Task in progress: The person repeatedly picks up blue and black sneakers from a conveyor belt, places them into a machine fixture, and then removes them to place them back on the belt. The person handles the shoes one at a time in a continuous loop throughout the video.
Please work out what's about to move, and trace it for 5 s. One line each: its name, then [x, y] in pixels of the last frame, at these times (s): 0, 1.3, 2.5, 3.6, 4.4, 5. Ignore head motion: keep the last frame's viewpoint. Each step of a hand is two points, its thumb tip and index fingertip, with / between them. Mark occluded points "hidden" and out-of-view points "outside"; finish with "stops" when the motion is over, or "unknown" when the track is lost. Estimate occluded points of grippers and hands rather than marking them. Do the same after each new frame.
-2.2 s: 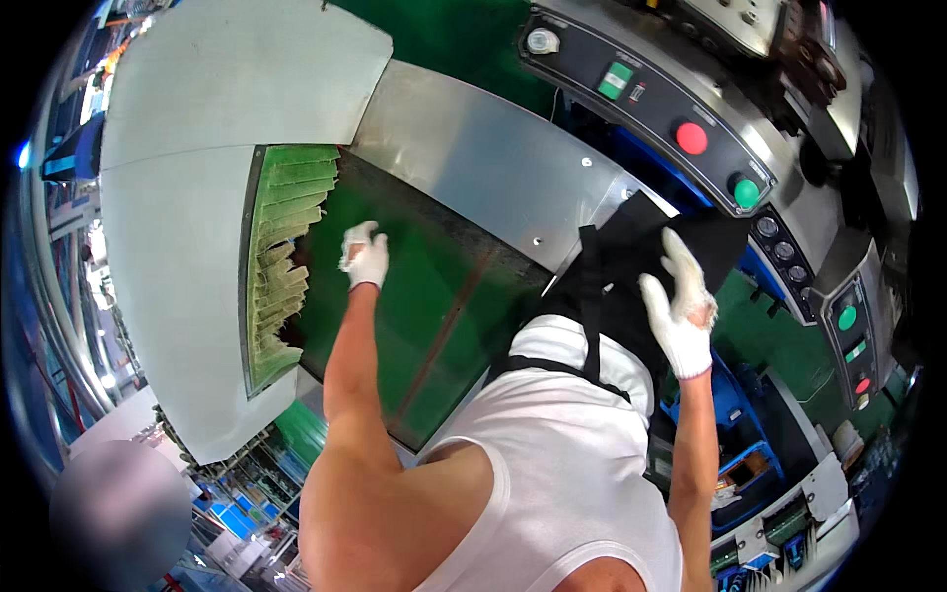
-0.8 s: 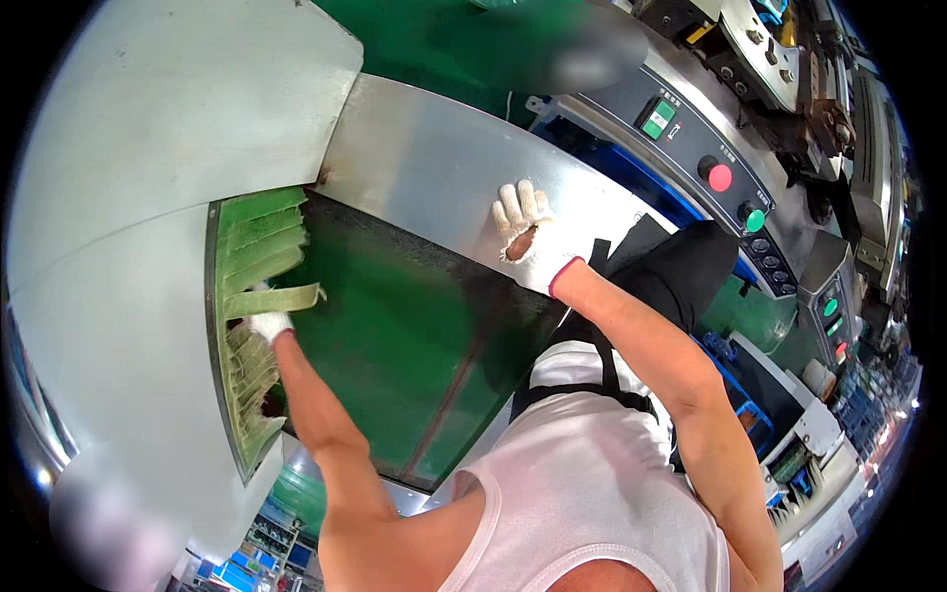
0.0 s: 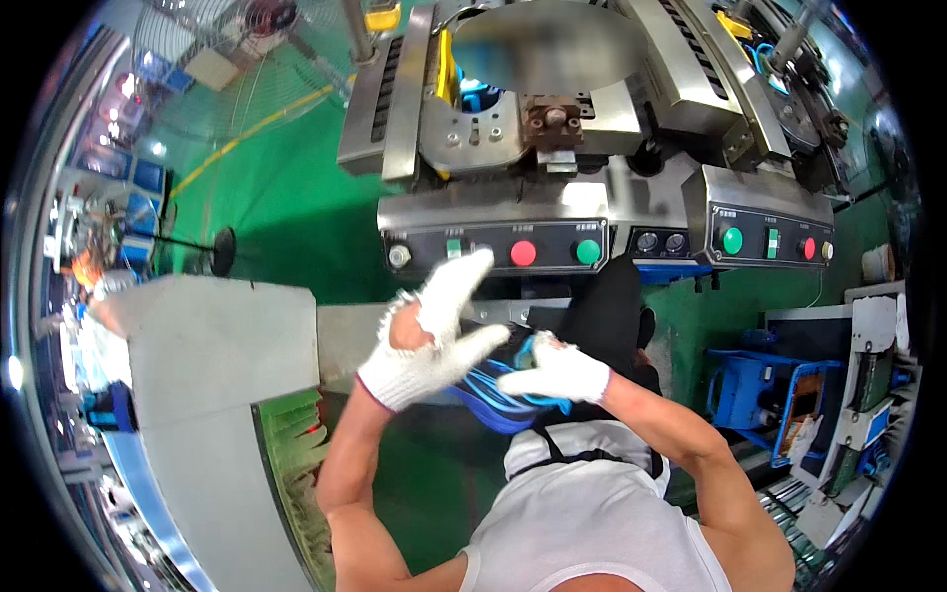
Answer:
blue and black sneaker: [503, 391] [552, 116] [483, 74] [626, 101] hidden hidden
blue and black sneaker: [476, 92] [373, 325] [404, 359] [659, 368] [845, 490] hidden
left hand: [492, 329]/[481, 258] [358, 351]/[336, 333] [403, 388]/[379, 370] [692, 382]/[702, 371] [674, 403]/[695, 385] [587, 371]/[584, 353]
right hand: [500, 389]/[511, 363] [584, 155]/[580, 147] [468, 64]/[489, 55] [633, 426]/[694, 376] [850, 483]/[847, 489] [728, 377]/[739, 368]

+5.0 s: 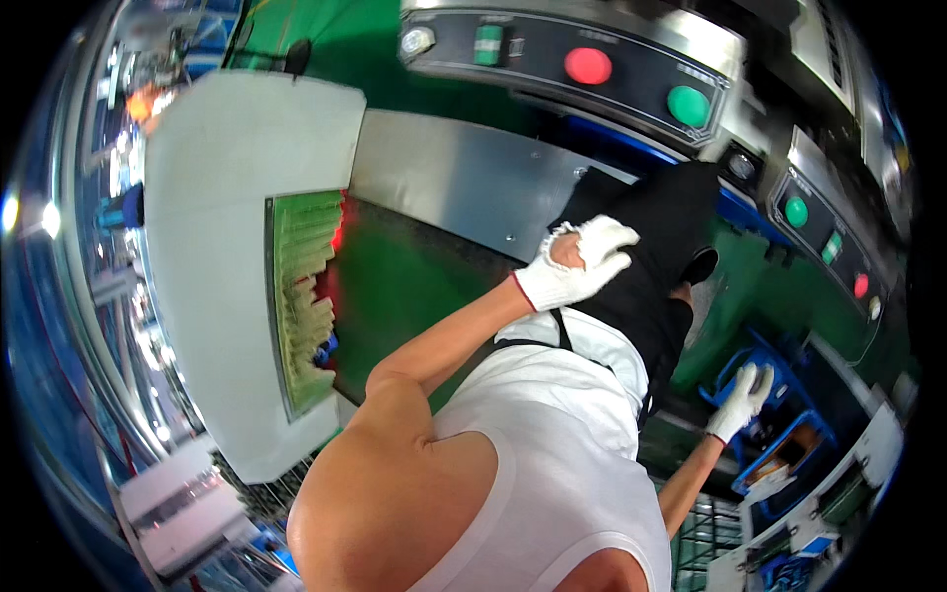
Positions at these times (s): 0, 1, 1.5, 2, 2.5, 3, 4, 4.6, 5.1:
blue and black sneaker: [324, 352] [340, 357] [355, 344] [367, 305] [369, 310] [448, 222] [771, 366] [890, 331] hidden
blue and black sneaker: hidden hidden hidden hidden hidden hidden hidden [887, 280] [669, 234]
left hand: [624, 263]/[629, 241] [321, 364]/[312, 375] [336, 348]/[328, 353] [388, 312]/[354, 327] [370, 317]/[353, 309] [473, 230]/[471, 229] unknown
right hand: [752, 368]/[766, 367] [481, 286]/[478, 258] [482, 283]/[483, 260] [473, 289]/[462, 253] [545, 263]/[536, 220] [495, 261]/[495, 228] [731, 401]/[722, 379] [850, 356]/[861, 350] unknown

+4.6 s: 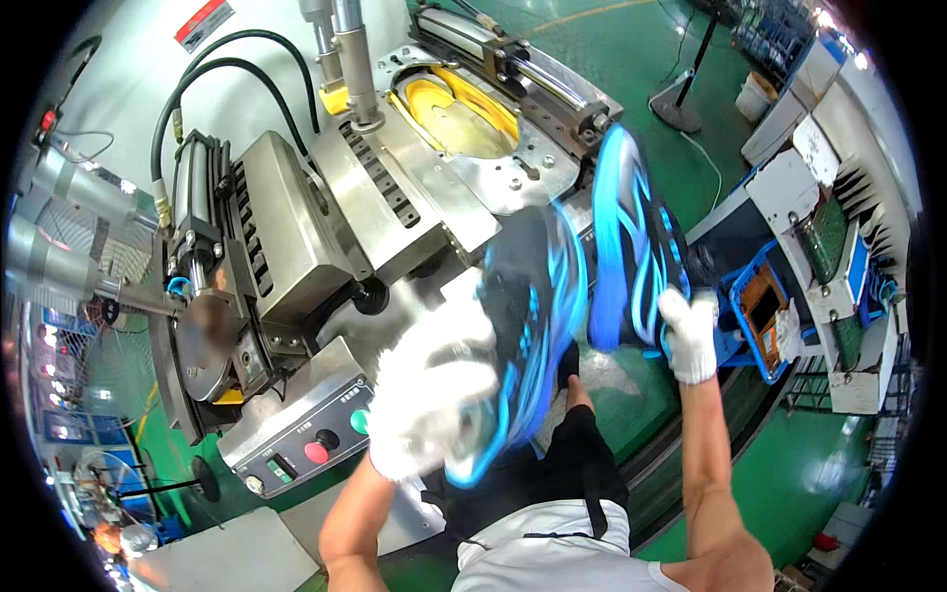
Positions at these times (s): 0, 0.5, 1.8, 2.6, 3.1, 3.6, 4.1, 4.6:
blue and black sneaker: [639, 244] [456, 119] [438, 87] stops
blue and black sneaker: [521, 340] [464, 465] [592, 456] [848, 232] [846, 239] stops
blue and black sneaker: hidden hidden hidden hidden outside outside outside [374, 591]
left hand: [468, 391]/[484, 372] [457, 502]/[468, 489] [580, 457]/[599, 444] [618, 467]/[632, 444] [500, 486]/[495, 477] outside outside outside
right hand: [655, 296]/[660, 268] [444, 102]/[474, 92] [567, 512]/[616, 445] [828, 212]/[829, 217] unknown

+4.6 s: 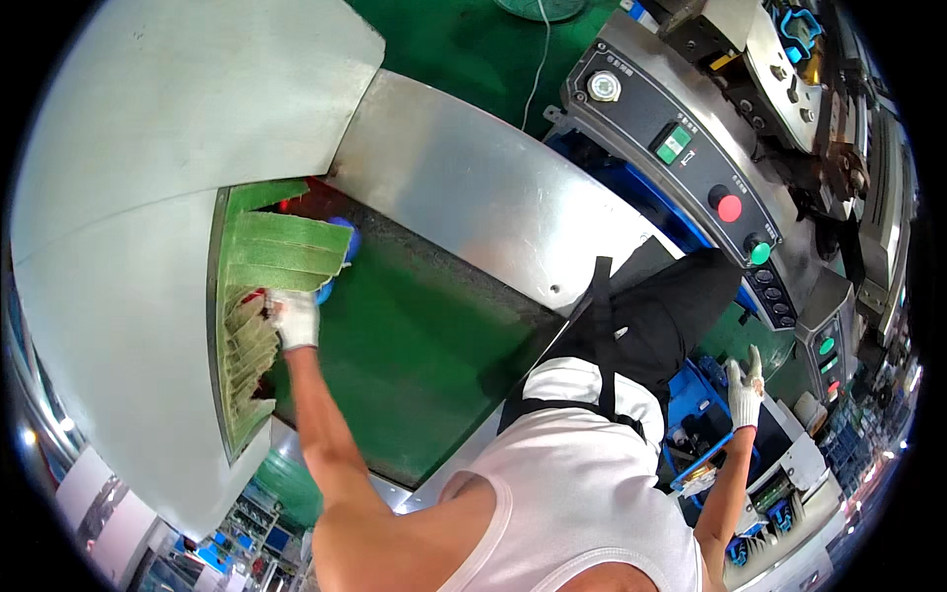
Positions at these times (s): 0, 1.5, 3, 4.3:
blue and black sneaker: [799, 33] [737, 0] [459, 192] [750, 384]
blue and black sneaker: [334, 259] [802, 404] [755, 4] [871, 108]
left hand: [297, 292]/[286, 283] [784, 22]/outside [460, 248]/[441, 215] [707, 319]/[715, 312]
right hand: [733, 362]/[754, 343] [731, 436]/[746, 378] [770, 16]/[773, 13] [656, 420]/[711, 345]

